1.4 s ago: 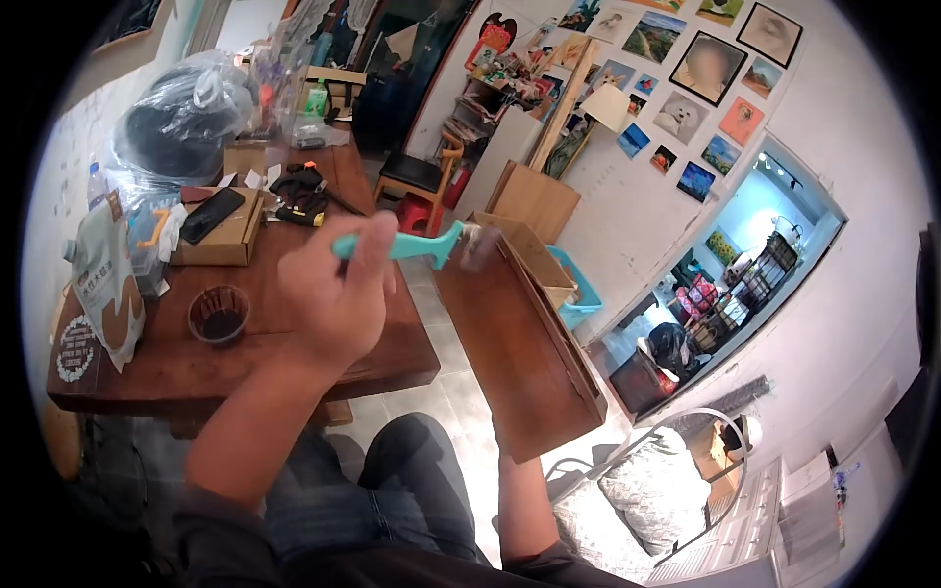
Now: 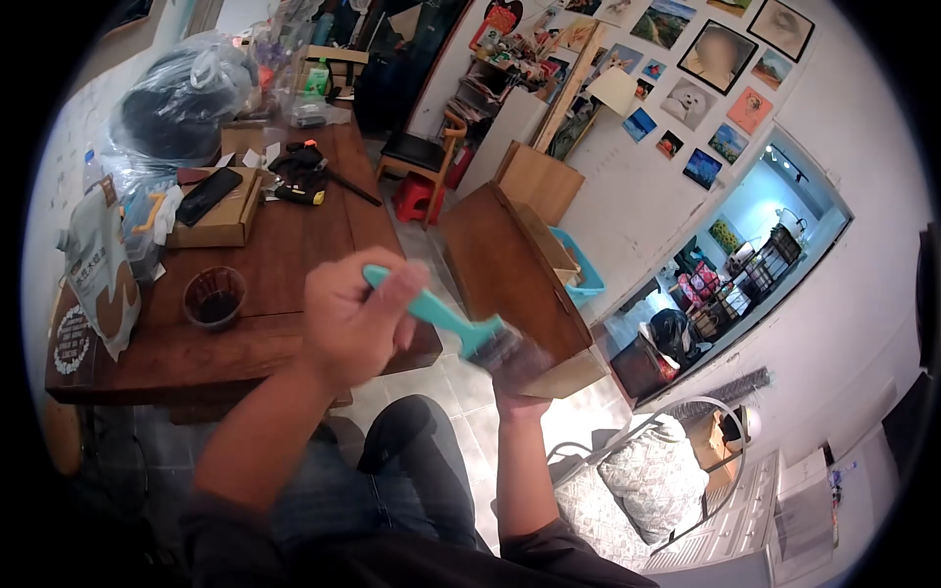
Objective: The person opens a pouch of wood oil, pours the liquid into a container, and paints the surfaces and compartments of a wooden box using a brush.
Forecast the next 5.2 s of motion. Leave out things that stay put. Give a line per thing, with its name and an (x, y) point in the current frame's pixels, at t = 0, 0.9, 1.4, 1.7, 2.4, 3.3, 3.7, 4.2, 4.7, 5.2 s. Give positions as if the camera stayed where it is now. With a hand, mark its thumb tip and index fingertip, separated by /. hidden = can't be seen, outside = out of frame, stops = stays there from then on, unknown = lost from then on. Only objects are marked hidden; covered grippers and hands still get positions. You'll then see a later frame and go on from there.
teal-handled paintbrush: (459, 326) (391, 261) (442, 362) (413, 303) (386, 254) (452, 250) (490, 367) (461, 352) (434, 220) (493, 261)
wooden box with compartments: (518, 291) (525, 287) (533, 283) (535, 294) (559, 326) (523, 328) (508, 320) (488, 324) hidden hidden
left hand: (415, 271)/(416, 295) (345, 243)/(360, 260) (375, 337)/(388, 344) (392, 335)/(368, 316) (358, 273)/(355, 269) (449, 279)/(439, 265) (465, 355)/(455, 346) (430, 384)/(428, 365) (400, 232)/(388, 225) (471, 294)/(454, 267)
right hand: (560, 349)/(541, 321) (565, 343)/(544, 319) (559, 340)/(544, 324) (563, 340)/(547, 309) (565, 358)/(553, 335) (557, 354)/(546, 330) (544, 354)/(530, 331) (537, 364)/(526, 339) unknown

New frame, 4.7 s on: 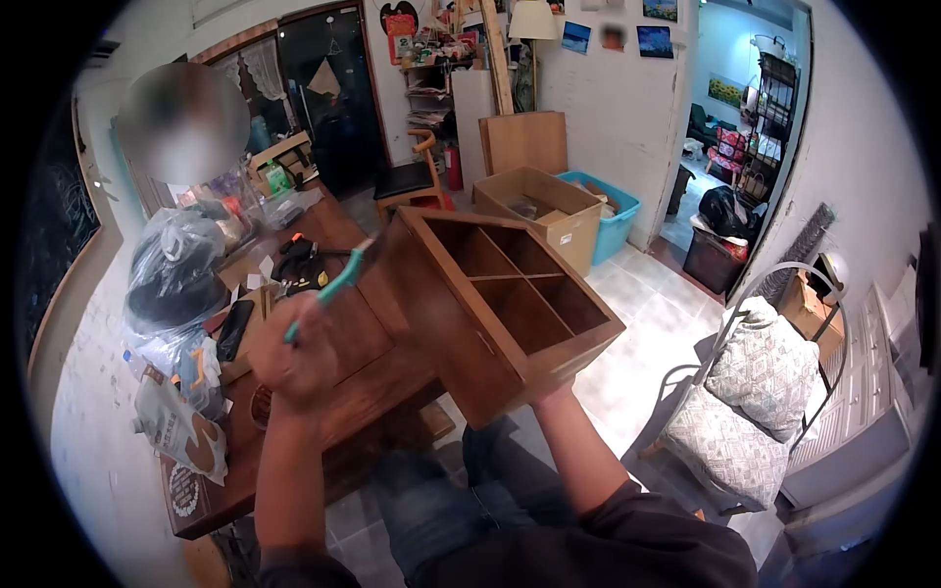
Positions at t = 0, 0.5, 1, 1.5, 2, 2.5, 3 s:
teal-handled paintbrush: (338, 282) (375, 296) (446, 319) (507, 403) (461, 390) (306, 270) (262, 327)
wooden box with compartments: hidden hidden hidden hidden hidden (493, 256) (476, 219)
left hand: (312, 311)/(311, 306) (365, 335)/(347, 319) (407, 315)/(404, 329) (480, 408)/(461, 400) (474, 436)/(445, 423) (277, 281)/(288, 280) (227, 393)/(235, 373)

